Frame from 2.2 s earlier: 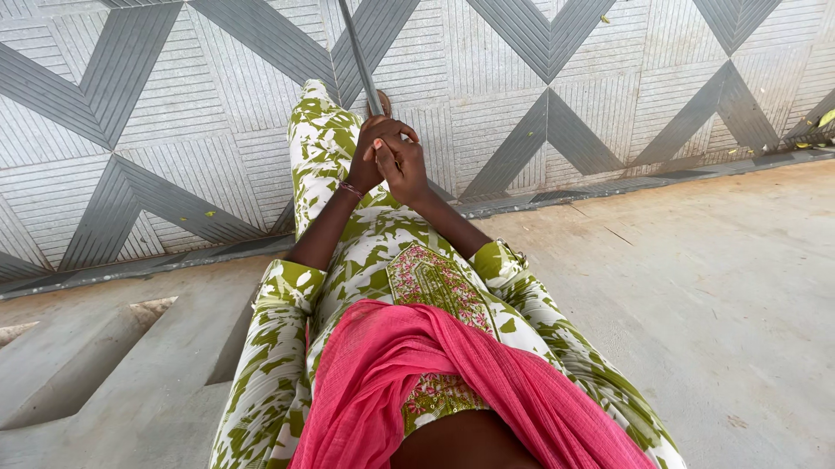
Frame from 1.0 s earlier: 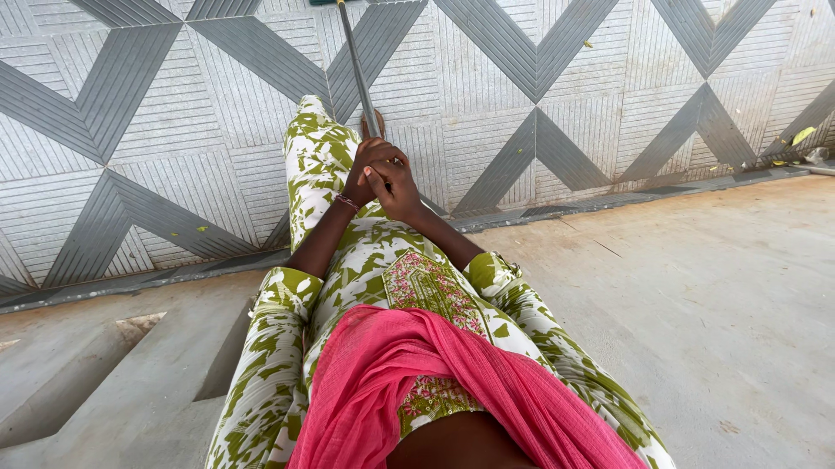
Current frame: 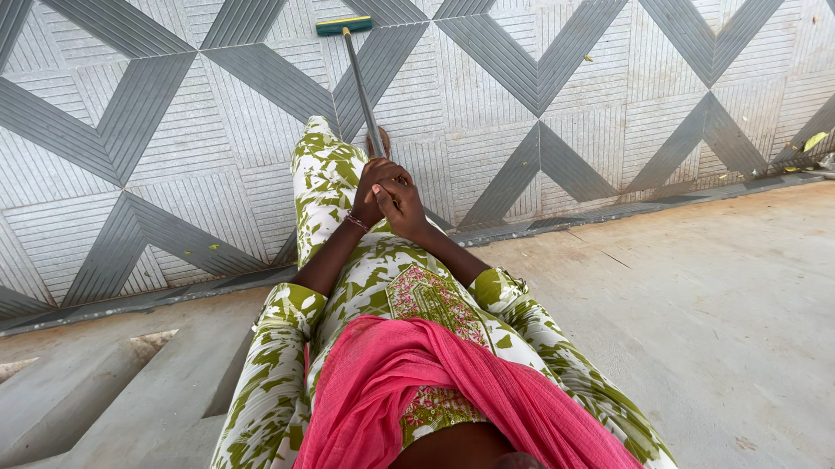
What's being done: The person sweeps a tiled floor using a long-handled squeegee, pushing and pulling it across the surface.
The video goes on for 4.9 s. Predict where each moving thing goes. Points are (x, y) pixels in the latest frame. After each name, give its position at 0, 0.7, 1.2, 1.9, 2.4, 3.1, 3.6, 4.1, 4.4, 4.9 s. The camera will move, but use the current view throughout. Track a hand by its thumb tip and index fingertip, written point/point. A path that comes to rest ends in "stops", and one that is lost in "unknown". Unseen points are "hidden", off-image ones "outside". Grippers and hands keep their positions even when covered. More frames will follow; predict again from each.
long-handled green and yellow squeegee: (364, 104) (367, 104) (362, 106) (352, 116) (340, 116) (351, 121) (356, 123) (367, 140) (375, 126) (379, 136)
left hand: (407, 191)/(403, 185) (407, 189)/(407, 183) (406, 183)/(405, 178) (391, 165)/(389, 144) (385, 168)/(382, 147) (400, 172)/(396, 150) (408, 174)/(405, 154) (417, 188)/(409, 164) (414, 180)/(416, 164) (420, 191)/(417, 170)
right hand: (376, 188)/(369, 201) (377, 188)/(371, 199) (376, 184)/(369, 197) (373, 185)/(376, 182) (364, 178)/(365, 176) (384, 167)/(381, 167) (405, 164)/(400, 163) (414, 172)/(409, 173) (399, 179)/(396, 181) (399, 191)/(397, 195)

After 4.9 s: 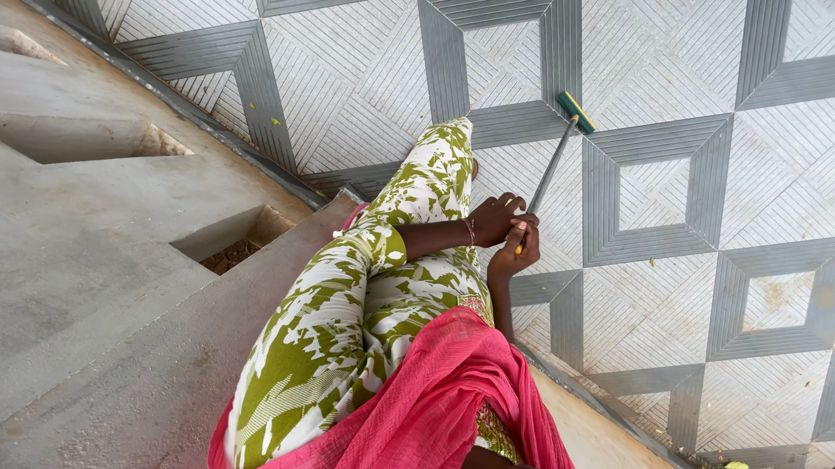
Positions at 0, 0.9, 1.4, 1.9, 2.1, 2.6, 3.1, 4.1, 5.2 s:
long-handled green and yellow squeegee: (547, 176) (533, 171) (522, 163) (528, 165) (532, 152) (548, 136) (563, 154) (572, 180) (586, 206)
left hand: (518, 236)/(532, 221) (517, 240)/(522, 227) (518, 239)/(516, 233) (525, 236)/(520, 232) (529, 225)/(519, 220) (518, 217)/(517, 209) (528, 220)/(539, 206) (531, 242)/(532, 237) (531, 261)/(543, 257)
right hand: (524, 224)/(514, 224) (507, 229)/(499, 230) (506, 235)/(499, 237) (516, 229)/(508, 230) (514, 228)/(508, 226) (503, 214)/(498, 216) (501, 212)/(501, 210) (501, 222)/(498, 222) (526, 244)/(520, 241)

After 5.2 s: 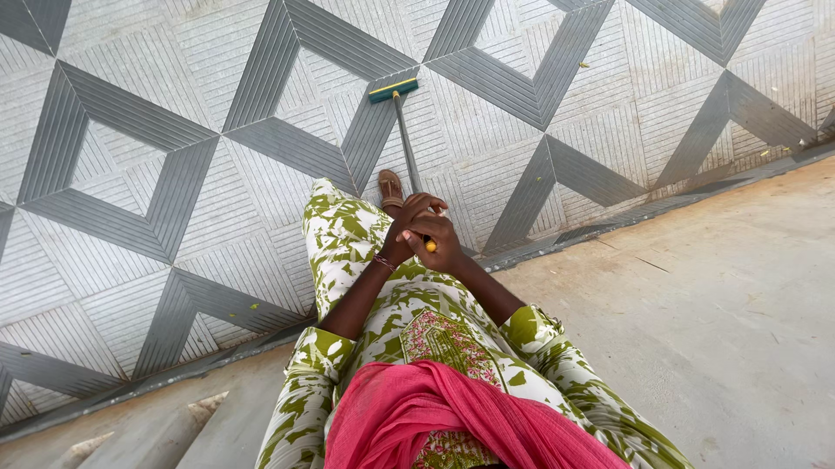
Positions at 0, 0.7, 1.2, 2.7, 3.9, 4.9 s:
long-handled green and yellow squeegee: (408, 154) (425, 141) (425, 129) (388, 107) (375, 148) (358, 145)
left hand: (440, 223)/(443, 210) (440, 207)/(447, 190) (435, 199)/(445, 178) (409, 215)/(401, 178) (393, 222)/(397, 192) (406, 206)/(405, 182)
right hand: (410, 231)/(406, 233) (419, 215)/(418, 221) (429, 200)/(428, 207) (403, 201)/(406, 183) (385, 235)/(395, 219) (413, 217)/(410, 209)

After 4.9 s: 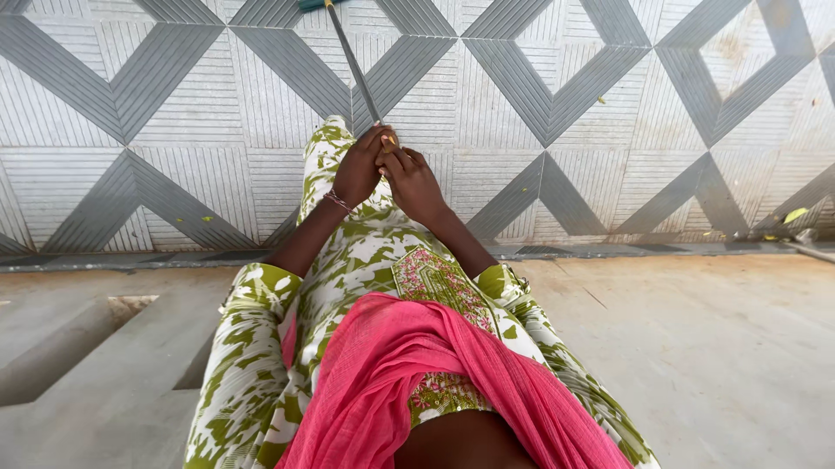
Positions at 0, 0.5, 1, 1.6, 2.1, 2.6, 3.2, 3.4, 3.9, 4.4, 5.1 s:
long-handled green and yellow squeegee: (356, 72) (353, 97) (362, 92) (378, 91) (380, 81) (370, 85) (372, 91) (378, 107) (384, 98) (388, 100) (397, 92)
left hand: (381, 158)/(390, 132) (390, 159)/(392, 129) (406, 161)/(392, 130) (424, 158)/(404, 159) (407, 149)/(390, 151) (399, 165)/(387, 160) (395, 177)/(389, 169) (399, 174)/(388, 168) (388, 170)/(396, 150) (384, 174)/(401, 159) (382, 171)/(393, 149)
right hand: (385, 170)/(385, 161) (393, 180)/(393, 161) (393, 169)/(392, 162) (395, 184)/(386, 182) (371, 209)/(377, 208) (429, 155)/(423, 145) (355, 190)/(373, 202) (357, 182)/(374, 194) (366, 163)/(380, 178) (378, 162)/(382, 182) (361, 159)/(363, 160)

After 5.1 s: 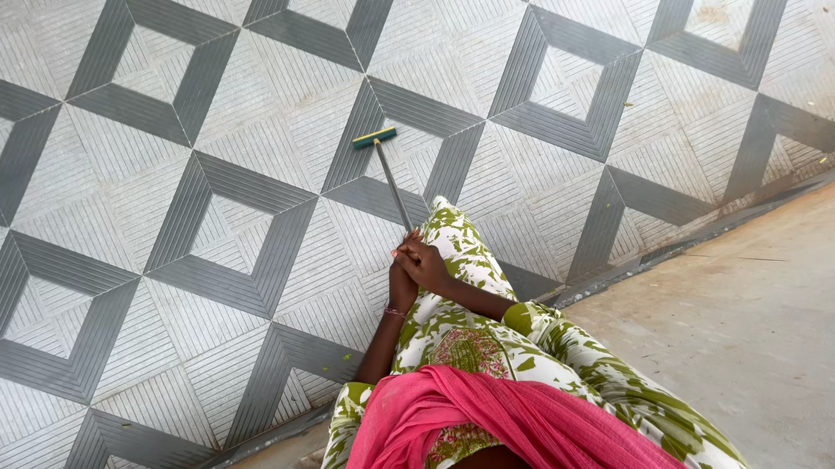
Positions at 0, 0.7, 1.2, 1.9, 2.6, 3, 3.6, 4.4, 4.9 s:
long-handled green and yellow squeegee: (395, 193) (407, 213) (408, 207) (406, 202) (392, 190) (392, 180) (394, 200) (384, 212) (372, 203)
left hand: (417, 254)/(416, 233) (416, 268)/(417, 241) (425, 258)/(423, 235) (420, 251)/(418, 235) (423, 258)/(425, 236) (426, 246)/(427, 226) (426, 271)/(429, 252) (412, 265)/(414, 249) (409, 274)/(409, 256)
right hand: (394, 255)/(397, 254) (413, 259)/(415, 271) (434, 235)/(425, 257) (408, 250)/(414, 262) (423, 245)/(423, 257) (431, 229)/(422, 225) (723, 272)/(785, 267) (405, 283)/(392, 269) (408, 282)/(404, 269)

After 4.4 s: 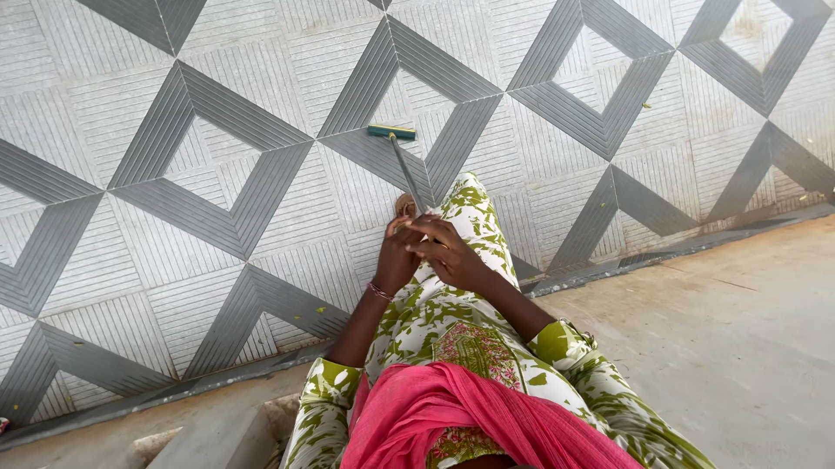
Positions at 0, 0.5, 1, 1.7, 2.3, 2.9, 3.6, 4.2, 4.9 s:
long-handled green and yellow squeegee: (410, 182) (395, 169) (391, 170) (407, 180) (408, 163) (426, 163) (408, 154) (414, 167) (404, 156)
left hand: (425, 243)/(431, 226) (417, 250)/(421, 232) (397, 233)/(397, 213) (420, 245)/(427, 226) (420, 243)/(427, 218) (423, 234)/(430, 217) (422, 233)/(427, 213) (424, 231)/(430, 214) (416, 231)/(422, 206)
right hand: (420, 262)/(409, 245) (417, 259)/(416, 245) (447, 225)/(422, 193) (410, 240)/(409, 238) (412, 233)/(412, 241) (421, 222)/(418, 233) (424, 214)/(420, 229) (410, 228)/(421, 241) (412, 217)/(411, 231)

